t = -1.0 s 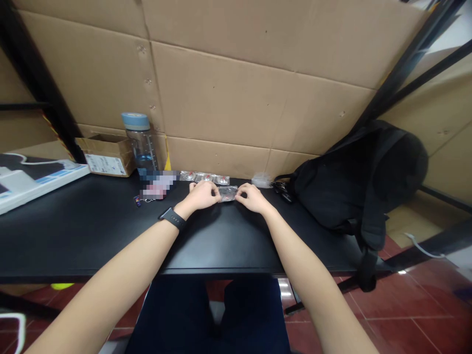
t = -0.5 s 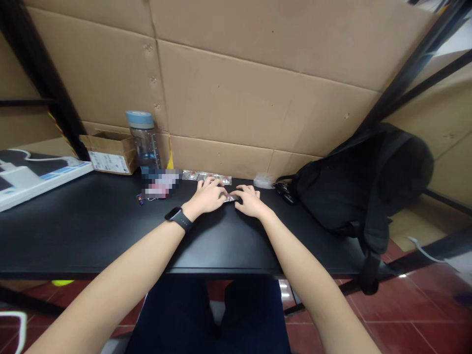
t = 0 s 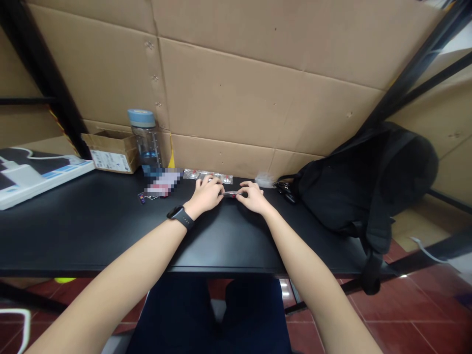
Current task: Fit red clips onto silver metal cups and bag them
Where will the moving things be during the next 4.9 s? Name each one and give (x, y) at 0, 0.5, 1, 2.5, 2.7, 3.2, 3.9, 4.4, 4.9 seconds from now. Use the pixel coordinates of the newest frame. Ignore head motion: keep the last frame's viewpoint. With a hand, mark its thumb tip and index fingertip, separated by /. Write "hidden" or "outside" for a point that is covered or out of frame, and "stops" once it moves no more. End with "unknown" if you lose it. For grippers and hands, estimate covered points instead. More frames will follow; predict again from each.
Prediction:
clear bag of metal cups with red clips: (230, 195) (231, 192) (232, 188) (241, 181) stops
small clear plastic bag: hidden hidden hidden hidden hidden (257, 182) (232, 195) stops
silver metal cup: hidden hidden hidden (255, 203) (255, 203) (255, 203) (255, 201) (255, 199) (244, 183)
red clip: hidden hidden hidden hidden hidden hidden hidden (201, 186) (224, 181)
left hand: (223, 196)/(224, 195) (224, 192)/(222, 196) (225, 192)/(223, 195) (216, 182)/(216, 186) (216, 182)/(215, 186) (209, 179)/(210, 182) (201, 189)/(203, 187) (199, 184)/(198, 188) (225, 179)/(224, 179)
right hand: (236, 196)/(237, 197) (238, 197)/(238, 198) (240, 191)/(240, 193) (268, 188)/(266, 189) (268, 187)/(267, 186) (264, 182)/(261, 179) (251, 205)/(251, 196) (254, 205)/(252, 196) (241, 192)/(244, 178)

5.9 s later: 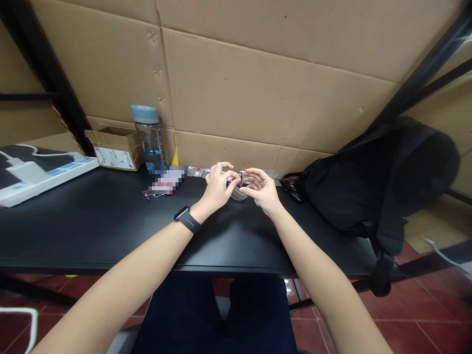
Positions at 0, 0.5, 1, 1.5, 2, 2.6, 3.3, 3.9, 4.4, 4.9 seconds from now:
silver metal cup: (242, 180) (242, 180) (242, 180) (241, 197) (238, 212) stops
red clip: (236, 180) (236, 179) (240, 179) (241, 195) (242, 209) stops
left hand: (238, 180)/(238, 181) (237, 178)/(238, 179) (240, 178)/(239, 179) (240, 197)/(239, 194) (229, 196)/(231, 196) (204, 185)/(215, 185) (213, 185)/(211, 189) (211, 190)/(212, 192) stops
right hand: (241, 191)/(247, 173) (239, 190)/(245, 175) (243, 181)/(241, 185) (242, 193)/(242, 196) (243, 208)/(242, 208) (259, 202)/(256, 194) (261, 208)/(256, 198) stops

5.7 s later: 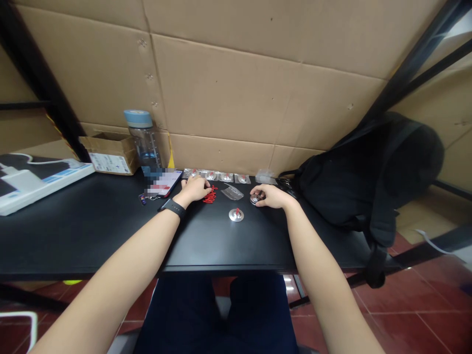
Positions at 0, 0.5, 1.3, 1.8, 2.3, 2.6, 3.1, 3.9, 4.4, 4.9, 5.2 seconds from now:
silver metal cup: (255, 199) (255, 198) (255, 196) (255, 195) (255, 194) (247, 183) (238, 181) (237, 181) (236, 180) (235, 182) (234, 192)
red clip: hidden hidden (220, 204) (220, 203) (226, 204) (226, 186) (229, 180) (231, 180) (232, 179) (234, 183) (233, 190)
left hand: (211, 190)/(209, 190) (210, 188)/(209, 191) (217, 186)/(221, 187) (223, 211)/(221, 205) (222, 200)/(228, 200) (224, 185)/(225, 187) (230, 180)/(231, 179) (233, 179)/(232, 181) (232, 179)/(232, 180) (233, 176)/(232, 176) (235, 193)/(233, 193)
right hand: (257, 206)/(251, 196) (257, 205)/(251, 195) (255, 201)/(251, 194) (255, 201)/(251, 194) (255, 201)/(251, 193) (246, 191)/(245, 179) (237, 190)/(240, 173) (235, 190)/(239, 172) (235, 185)/(238, 178) (237, 183)/(236, 186) (237, 187)/(237, 191)

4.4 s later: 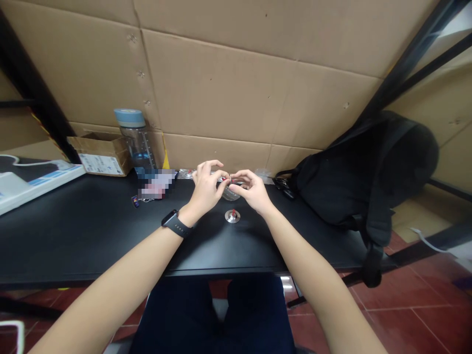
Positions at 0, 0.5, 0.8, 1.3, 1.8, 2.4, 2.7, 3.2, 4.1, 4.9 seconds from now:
silver metal cup: (232, 216) (232, 216) (232, 216) (231, 216) (233, 215) (231, 215) (230, 207) (232, 183) (239, 182) (244, 192)
red clip: (235, 213) (235, 213) (235, 213) (233, 211) (236, 211) (234, 211) (233, 202) (233, 183) hidden (245, 193)
silver metal cup: (231, 181) (230, 183) (230, 193) (222, 189) (222, 183) (221, 181) (221, 181) (228, 182) (236, 182) (242, 193)
red clip: (227, 180) (229, 184) (228, 191) (223, 185) (219, 180) (218, 180) (219, 179) (227, 182) hidden hidden
left hand: (227, 180)/(228, 181) (228, 176)/(228, 177) (231, 193)/(229, 193) (223, 187)/(222, 189) (221, 184)/(221, 186) (221, 183)/(220, 185) (221, 181)/(219, 184) (228, 181)/(226, 185) (222, 198)/(225, 195) (228, 207)/(227, 204)
right hand: (230, 186)/(234, 178) (233, 184)/(232, 186) (232, 188)/(232, 192) (232, 215)/(232, 212) (237, 214)/(238, 213) (236, 213)/(234, 215) (235, 204)/(234, 206) (233, 183)/(235, 184) (239, 182)/(237, 175) (241, 201)/(233, 189)

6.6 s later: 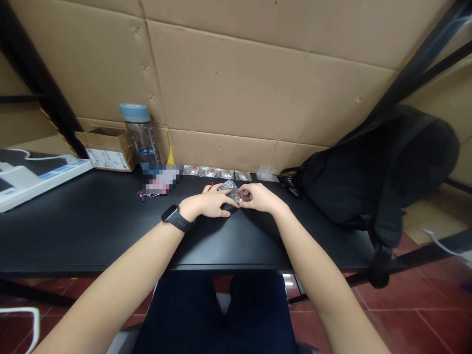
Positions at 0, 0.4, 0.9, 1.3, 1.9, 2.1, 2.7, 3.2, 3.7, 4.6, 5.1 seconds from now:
small clear plastic bag: (232, 191) (233, 192) (233, 190) (234, 193) (234, 195) (235, 196) (232, 189) (234, 192) (232, 191) (237, 178) (206, 163)
left hand: (229, 215)/(238, 209) (229, 214)/(238, 209) (230, 214)/(238, 209) (228, 214)/(237, 211) (219, 202)/(227, 195) (227, 200)/(229, 193) (223, 191)/(221, 193) (231, 194)/(230, 193) (226, 188)/(226, 189) (231, 181)/(229, 181) (205, 164)/(199, 168)
right hand: (241, 206)/(238, 194) (247, 204)/(234, 191) (240, 201)/(236, 189) (237, 193)/(236, 185) (244, 189)/(239, 188) (242, 196)/(239, 191) (243, 192)/(243, 193) (237, 199)/(233, 191) (237, 193)/(237, 194) (241, 183)/(242, 186) (248, 183)/(248, 178)

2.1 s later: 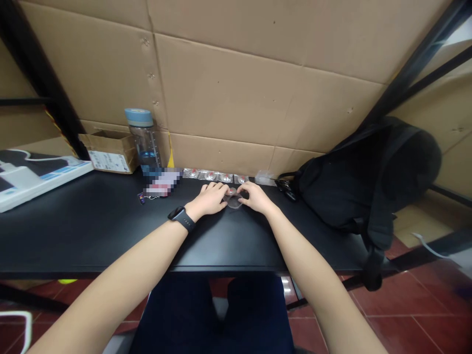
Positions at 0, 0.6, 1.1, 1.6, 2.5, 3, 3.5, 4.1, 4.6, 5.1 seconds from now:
small clear plastic bag: (234, 199) (232, 192) (233, 195) (231, 194) (235, 182) (205, 166) (197, 170) hidden hidden hidden
small clear plastic bag: hidden hidden hidden hidden hidden hidden hidden (265, 179) (262, 182) (235, 197)
left hand: (226, 203)/(228, 196) (223, 194)/(220, 196) (230, 197)/(230, 196) (225, 192)/(225, 192) (230, 184)/(228, 184) (205, 168)/(199, 171) (201, 170)/(193, 161) (218, 178)/(221, 175) (202, 173)/(204, 172) (207, 188)/(209, 188)
right hand: (241, 199)/(238, 194) (242, 196)/(242, 196) (236, 202)/(232, 194) (236, 196)/(236, 197) (240, 186)/(241, 190) (247, 186)/(247, 182) (269, 183)/(268, 179) (271, 185)/(269, 181) (268, 179)/(265, 179) (241, 194)/(240, 188)

